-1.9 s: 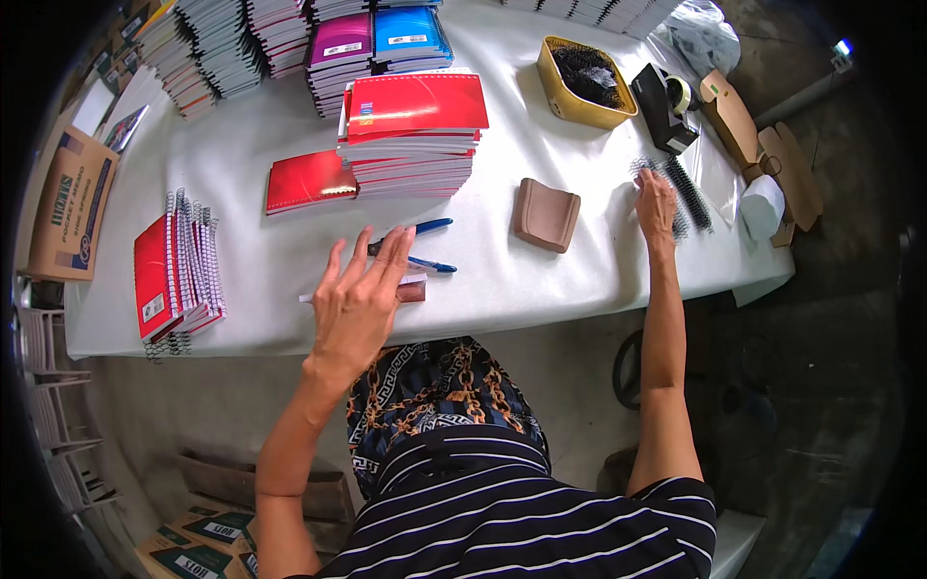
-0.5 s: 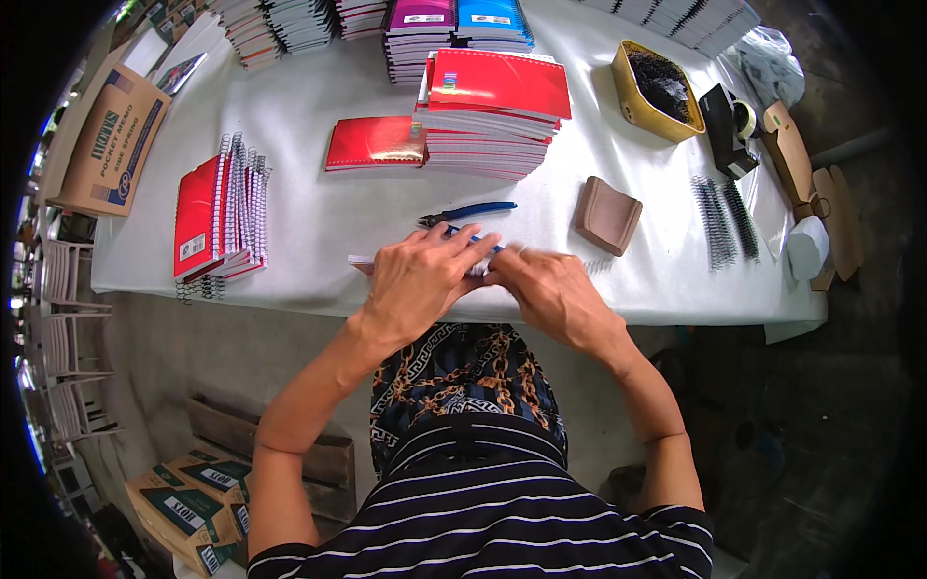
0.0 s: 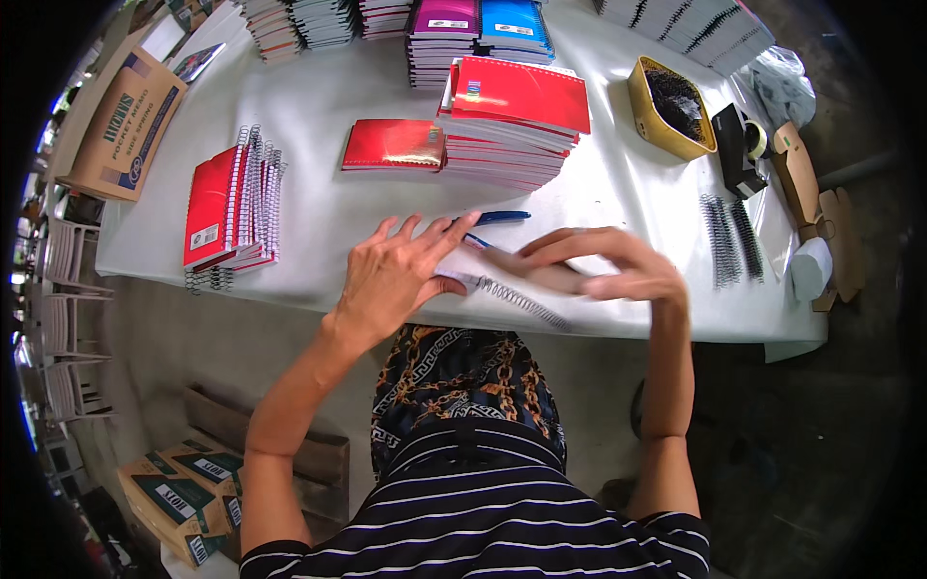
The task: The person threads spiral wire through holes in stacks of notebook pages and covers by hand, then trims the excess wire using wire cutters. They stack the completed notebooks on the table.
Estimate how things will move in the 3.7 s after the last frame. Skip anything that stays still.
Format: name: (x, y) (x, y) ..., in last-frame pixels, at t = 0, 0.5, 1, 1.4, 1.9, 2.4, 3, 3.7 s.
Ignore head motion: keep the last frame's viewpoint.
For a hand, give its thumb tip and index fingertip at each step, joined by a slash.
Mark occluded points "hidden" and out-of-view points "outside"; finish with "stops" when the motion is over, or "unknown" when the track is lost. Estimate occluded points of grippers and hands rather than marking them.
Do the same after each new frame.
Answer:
brown curved pad: (539, 271) (487, 239) (474, 215) (453, 217) (451, 207) (610, 225) (617, 230) (617, 230)
blue-handled wire cutters: (484, 226) (484, 226) (484, 226) (484, 226) (484, 226) (484, 226) (421, 278) (418, 271)
red pocket notebook: (417, 276) (411, 249) (444, 240) (440, 242) (450, 238) (449, 241) (380, 219) (369, 218)
black spiral wire coil: (510, 297) (512, 264) (500, 242) (486, 247) (469, 233) (463, 233) (407, 218) (397, 214)
left hand: (457, 289)/(483, 216) (452, 264)/(461, 195) (444, 244)/(413, 148) (433, 239)/(389, 160) (429, 239)/(392, 165) (419, 236)/(431, 201) (397, 258)/(381, 205) (378, 251)/(367, 191)
right hand: (566, 296)/(531, 256) (511, 253)/(491, 229) (532, 218)/(494, 208) (492, 221)/(472, 211) (465, 217)/(448, 203) (610, 255)/(613, 219) (436, 294)/(424, 261) (436, 264)/(423, 262)

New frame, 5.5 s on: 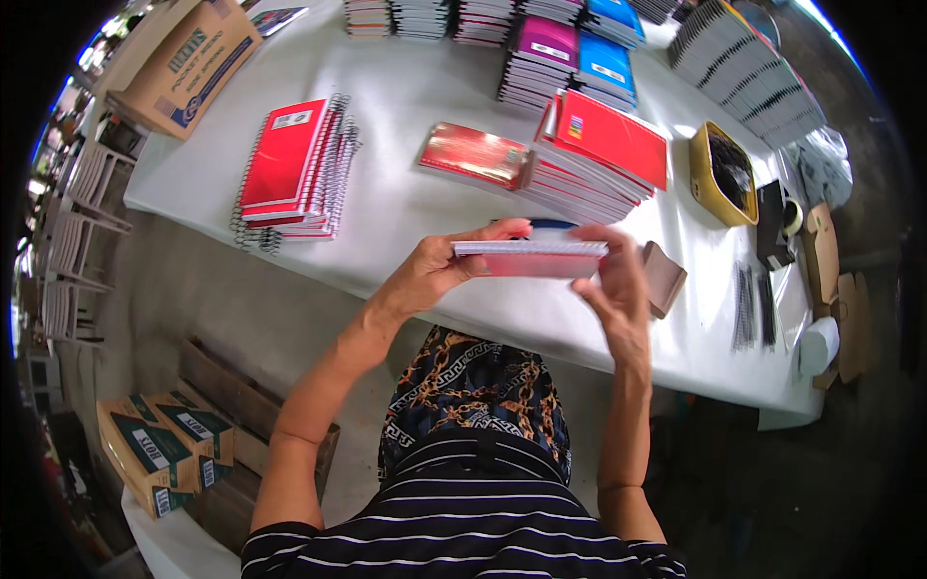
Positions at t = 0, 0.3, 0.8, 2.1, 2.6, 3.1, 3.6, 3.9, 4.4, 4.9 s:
brown curved pad: (660, 279) (660, 279) (660, 279) (660, 279) (660, 279) (660, 279) (660, 279) (660, 279) (660, 279) (598, 287)
red pocket notebook: (529, 259) (513, 279) (499, 276) (498, 274) (500, 273) (499, 273) (500, 274) (498, 272) stops
black spiral wire coil: hidden hidden (750, 298) (606, 285) (601, 288) (603, 292) (612, 298) (609, 305) (598, 306) (595, 313)
left hand: (492, 272)/(513, 220) (504, 285)/(480, 197) (545, 296)/(571, 252) (532, 286)/(573, 239) (544, 292)/(572, 243) (541, 285)/(575, 240) (551, 289)/(579, 248) (537, 286)/(570, 236) (540, 298)/(573, 260) (514, 286)/(549, 233)
right hand: (564, 284)/(584, 232) (528, 290)/(539, 278) (726, 268)/(738, 265) (588, 289)/(590, 272) (585, 289)/(579, 275) (581, 294)/(585, 277) (571, 296)/(577, 271) (566, 296)/(571, 272) (560, 305)/(570, 279) (624, 305)/(603, 271)

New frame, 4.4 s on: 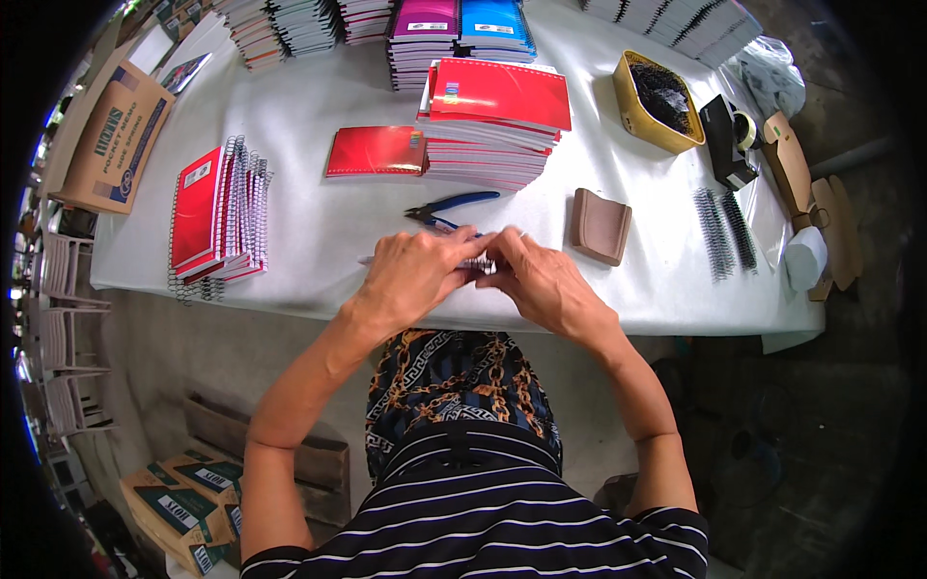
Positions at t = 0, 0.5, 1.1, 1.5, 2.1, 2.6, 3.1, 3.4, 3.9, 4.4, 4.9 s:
brown curved pad: (601, 226) (524, 251) (502, 238) (485, 235) (471, 244) (476, 240) (448, 250) (557, 212) (602, 222) stops
blue-handled wire cutters: (445, 210) (445, 210) (445, 210) (445, 210) (445, 210) (445, 210) (445, 210) (445, 210) (443, 211) (406, 280) (427, 229)
red pocket notebook: (423, 263) (418, 260) (425, 255) (441, 258) (442, 265) (453, 265) (454, 265) (450, 269) (371, 231) (370, 225) (277, 195)
black spiral wire coil: (533, 271) (532, 278) (509, 273) (509, 262) (505, 278) (500, 266) (479, 268) (473, 274) (388, 237) (387, 215) (299, 193)
left hand: (471, 277)/(495, 229) (441, 272)/(461, 208) (440, 266)/(451, 203) (439, 259)/(417, 162) (439, 261)/(384, 182) (434, 263)/(400, 189) (437, 265)/(398, 189) (444, 285)/(434, 214) (382, 266)/(361, 209) (367, 274)/(364, 207) (294, 233)/(274, 174)
right hand: (493, 279)/(495, 250) (554, 263)/(530, 232) (529, 249)/(494, 233) (516, 242)/(490, 233) (517, 254)/(485, 242) (505, 253)/(475, 240) (491, 258)/(462, 236) (579, 242)/(563, 213) (454, 229)/(442, 196) (418, 302)/(398, 269) (440, 245)/(430, 229)

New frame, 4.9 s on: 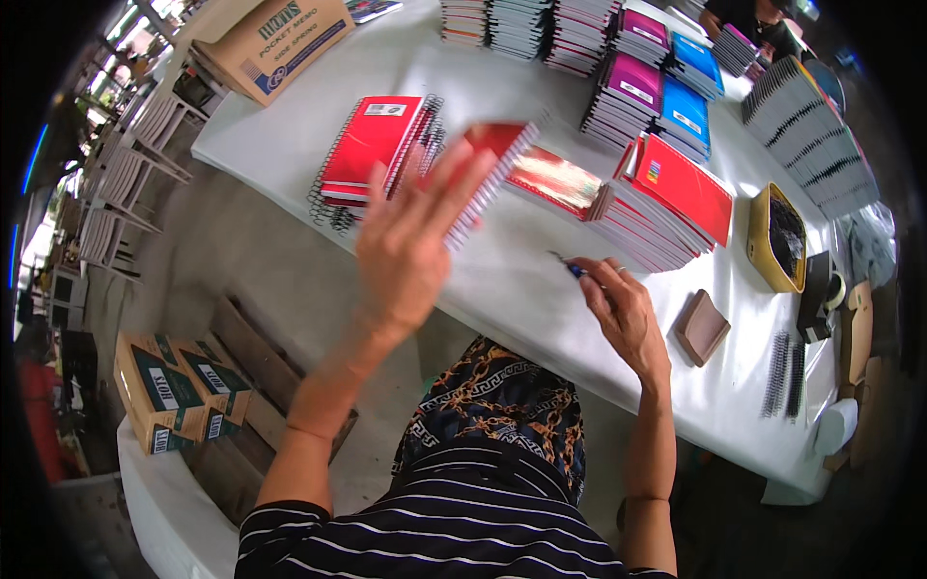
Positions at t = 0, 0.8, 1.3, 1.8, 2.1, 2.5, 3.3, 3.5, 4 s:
blue-handled wire cutters: (577, 271) (605, 273) stops
red pocket notebook: (475, 177) (366, 141) stops
red pocket notebook: (553, 179) (545, 170) (592, 317) (586, 315) (576, 316) (576, 317) (576, 309) (576, 313) (568, 318)
black spiral wire coil: (492, 185) (402, 139) stops
black spiral wire coil: hidden hidden hidden hidden (776, 369) (784, 358) (651, 346) (656, 353) (636, 372)
left hand: (468, 217)/(489, 158) (530, 284)/(493, 207) (562, 305)/(585, 251) (608, 344)/(634, 274) (608, 340)/(633, 295) (604, 338)/(632, 290) (601, 333)/(639, 292) (611, 344)/(649, 306) (591, 356)/(647, 313)
right hand: (581, 289)/(576, 272) (549, 206)/(552, 198) (604, 334)/(639, 296) (584, 335)/(605, 312) (774, 340)/(784, 342) (783, 338)/(787, 338) (637, 350)/(636, 331) (633, 345)/(643, 327) (692, 360)/(690, 324)

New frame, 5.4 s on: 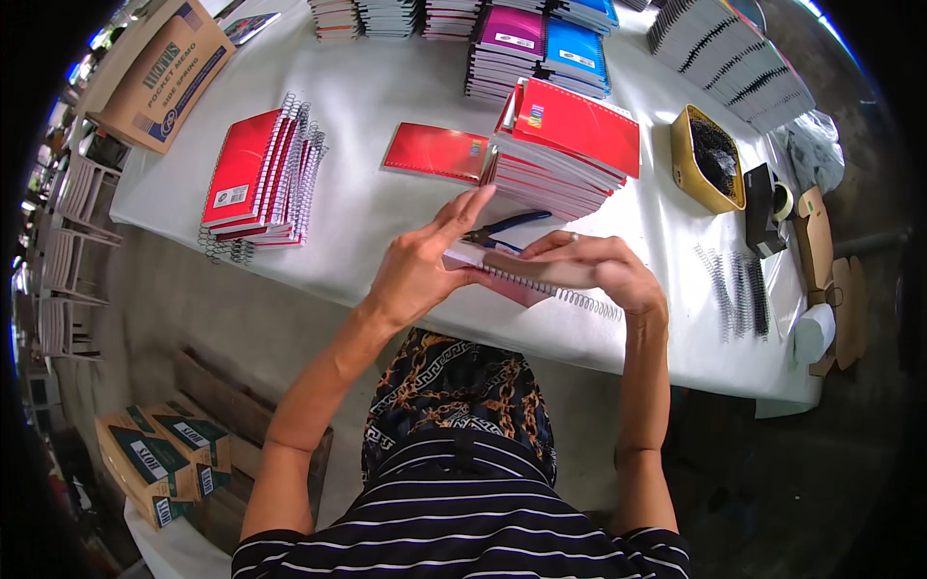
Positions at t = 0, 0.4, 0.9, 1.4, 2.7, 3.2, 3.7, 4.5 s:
brown curved pad: (542, 269) (531, 266) (542, 252) (639, 263) stops
blue-handled wire cutters: (501, 233) (501, 233) (501, 233) (499, 234) (466, 303) (515, 241) stops
red pocket notebook: (495, 278) (494, 277) (500, 277) (439, 230) (432, 227) (224, 151) (231, 128) (236, 164)
red pocket notebook: (436, 151) (436, 151) (436, 151) (436, 151) (436, 151) (436, 151) (436, 151) (413, 171)
black spiral wire coil: (553, 291) (537, 287) (517, 277) (453, 241) (448, 221) (231, 136) (190, 169) (207, 187)
left hand: (495, 278)/(494, 183) (486, 278)/(464, 185) (482, 279)/(469, 198) (434, 269)/(440, 213) (420, 263)/(429, 202) (228, 175)/(209, 121) (184, 142)/(201, 105) (381, 261)/(314, 199)
right hand: (569, 274)/(532, 261) (557, 271)/(519, 256) (567, 268)/(549, 246) (516, 259)/(510, 227) (475, 307)/(459, 299) (477, 247)/(490, 186) (250, 151)/(217, 146) (414, 176)/(428, 151)

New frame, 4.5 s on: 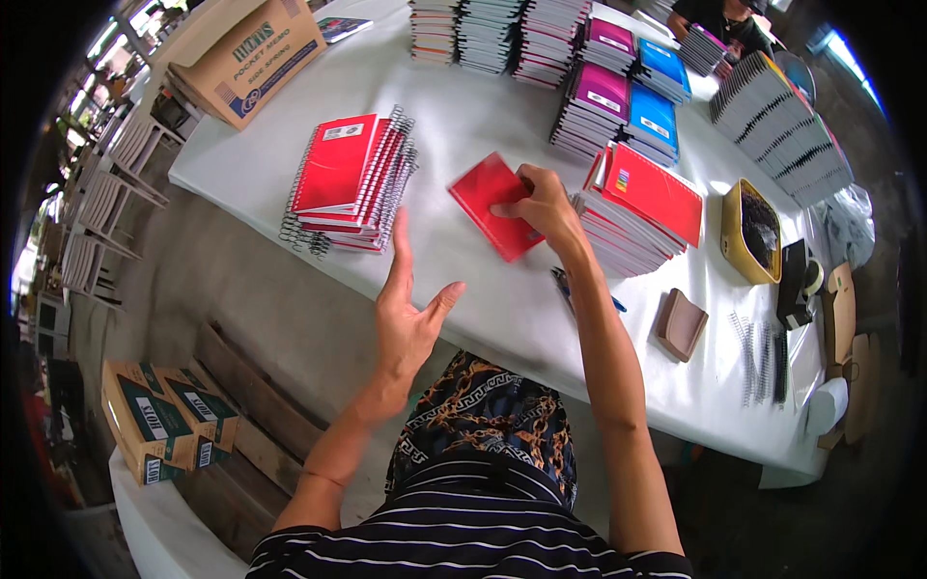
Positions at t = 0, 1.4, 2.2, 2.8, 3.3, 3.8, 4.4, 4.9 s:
brown curved pad: (679, 324) (679, 324) (679, 324) (679, 324) (679, 324) (679, 324) (582, 315) (570, 301)
red pocket notebook: (498, 206) (553, 322) (551, 322) (549, 322) (540, 318) (512, 314) (503, 307) (523, 305)
black spiral wire coil: hidden (754, 353) (634, 343) (638, 364) (621, 364) (587, 374) (587, 351) (585, 337)
left hand: (472, 284)/(420, 213) (580, 347)/(615, 304) (581, 344)/(614, 299) (581, 349)/(618, 309) (572, 352)/(601, 315) (541, 361)/(569, 332) (543, 337)/(583, 264) (535, 322)/(566, 245)
right hand: (501, 211)/(515, 190) (751, 328)/(750, 321) (614, 344)/(617, 329) (610, 356)/(615, 342) (606, 376)/(621, 349) (663, 365)/(671, 328) (603, 338)/(579, 312) (592, 313)/(566, 292)

